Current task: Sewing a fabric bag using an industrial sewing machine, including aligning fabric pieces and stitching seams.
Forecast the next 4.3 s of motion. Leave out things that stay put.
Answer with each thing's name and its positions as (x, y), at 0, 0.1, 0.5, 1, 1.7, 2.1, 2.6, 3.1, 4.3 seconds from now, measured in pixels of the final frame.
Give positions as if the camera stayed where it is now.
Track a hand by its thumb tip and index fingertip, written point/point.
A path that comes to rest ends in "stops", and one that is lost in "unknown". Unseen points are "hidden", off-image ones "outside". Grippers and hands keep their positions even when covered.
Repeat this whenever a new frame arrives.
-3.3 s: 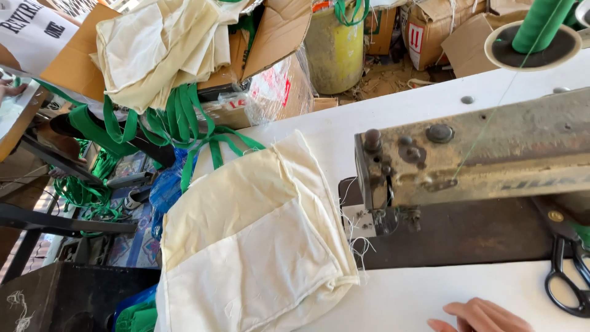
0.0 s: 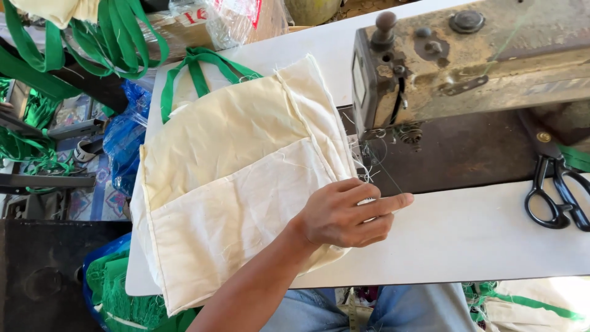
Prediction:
cream fabric bag with green handles: (242, 180) (242, 180) (242, 180) (253, 181) (269, 151) (267, 145) (259, 145) (267, 141) (270, 151)
left hand: (392, 215)/(384, 220) (395, 216)/(385, 220) (399, 224)/(391, 223) (358, 198)/(351, 168) (382, 183)/(360, 139) (381, 184)/(361, 136) (377, 182)/(359, 133) (379, 184)/(360, 138) (374, 216)/(368, 195)

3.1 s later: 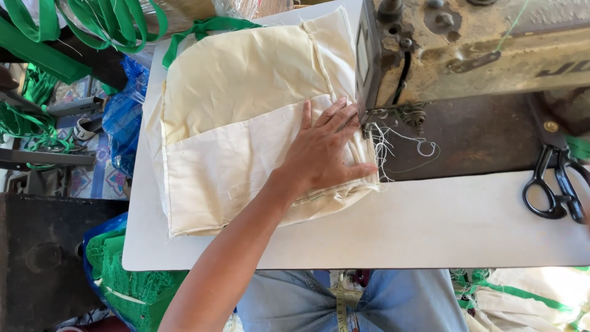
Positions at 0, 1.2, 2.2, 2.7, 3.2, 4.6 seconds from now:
cream fabric bag with green handles: (261, 120) (263, 128) stops
left hand: (376, 170)/(359, 122) (369, 201)/(363, 181) (353, 174)/(353, 179) (348, 170)/(351, 174) (347, 167)/(350, 172) (364, 179)/(362, 182)

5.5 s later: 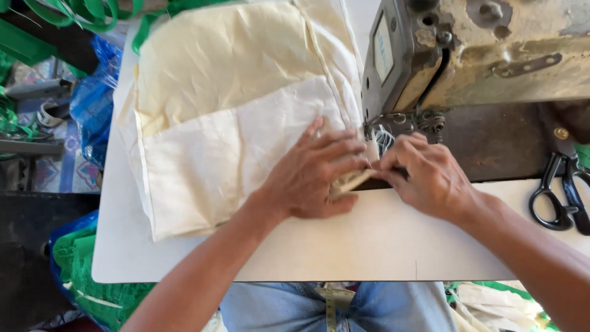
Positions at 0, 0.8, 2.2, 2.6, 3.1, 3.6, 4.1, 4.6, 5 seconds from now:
cream fabric bag with green handles: (242, 111) (251, 100) (254, 99) (255, 97) (253, 98) (258, 99) (262, 97) (260, 97) (257, 101)
left hand: (355, 201)/(370, 163) (364, 151)/(355, 166) (369, 165)/(362, 164) (357, 146)/(354, 147) (366, 168)/(369, 161) (367, 162)/(367, 162) (374, 158)/(373, 163) (372, 159)/(375, 157) (371, 164)/(372, 164)
right hand: (376, 174)/(387, 168) (391, 170)/(379, 162) (382, 211)/(374, 168) (385, 199)/(380, 161) (384, 201)/(382, 164) (383, 201)/(379, 159) (385, 219)/(371, 163) (386, 219)/(370, 166) (389, 202)/(385, 160)

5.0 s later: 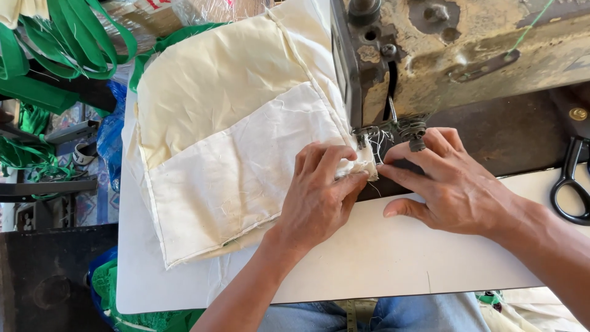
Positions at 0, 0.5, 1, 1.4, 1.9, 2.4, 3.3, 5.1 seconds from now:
cream fabric bag with green handles: (240, 129) (241, 127) (249, 126) (239, 125) (237, 115) (235, 109) (233, 108) (271, 246)
left hand: (363, 175)/(363, 176) (350, 178)/(359, 173) (364, 178)/(367, 177) (361, 203)/(364, 174) (352, 187)/(357, 157) (352, 178)/(357, 153) (356, 143)/(354, 145) (292, 253)/(260, 225)
right hand: (386, 214)/(378, 169) (382, 228)/(373, 171) (383, 230)/(377, 177) (382, 222)/(374, 178) (380, 203)/(371, 158) (382, 199)/(371, 150) (384, 201)/(379, 154) (419, 331)/(410, 329)

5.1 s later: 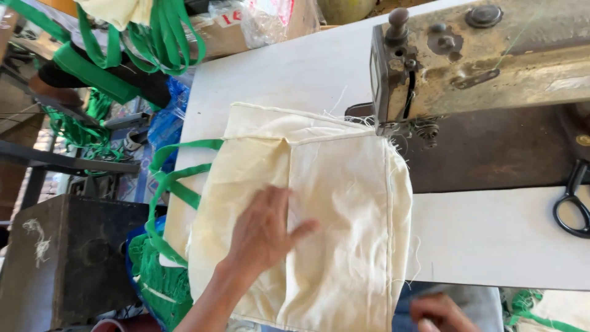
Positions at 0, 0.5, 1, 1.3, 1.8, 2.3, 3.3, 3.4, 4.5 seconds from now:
cream fabric bag with green handles: (300, 217) (342, 253) (333, 245) (323, 242) (315, 251) (320, 251) (325, 251) (325, 246) (311, 237)
left hand: (316, 224)/(292, 200) (286, 219)/(262, 193) (235, 194)/(238, 187) (262, 170)/(262, 154) (301, 166)/(308, 173) (364, 162)/(362, 151) (380, 164)/(370, 147) (382, 166)/(369, 152) (367, 142)/(373, 144)

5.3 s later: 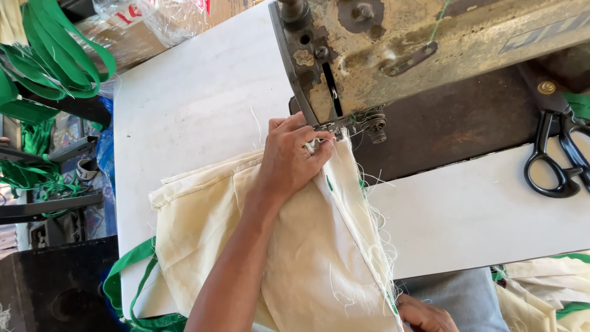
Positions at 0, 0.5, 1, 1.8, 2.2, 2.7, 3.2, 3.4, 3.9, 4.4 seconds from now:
cream fabric bag with green handles: (275, 247) (274, 239) (269, 250) (277, 250) (277, 257) (272, 265) (280, 259) (284, 254) (304, 268) (305, 280)
left hand: (329, 140)/(333, 138) (329, 136)/(327, 139) (316, 141)/(309, 139) outside outside/(375, 298) (351, 318)/(341, 305) (343, 312)/(356, 299) outside outside outside

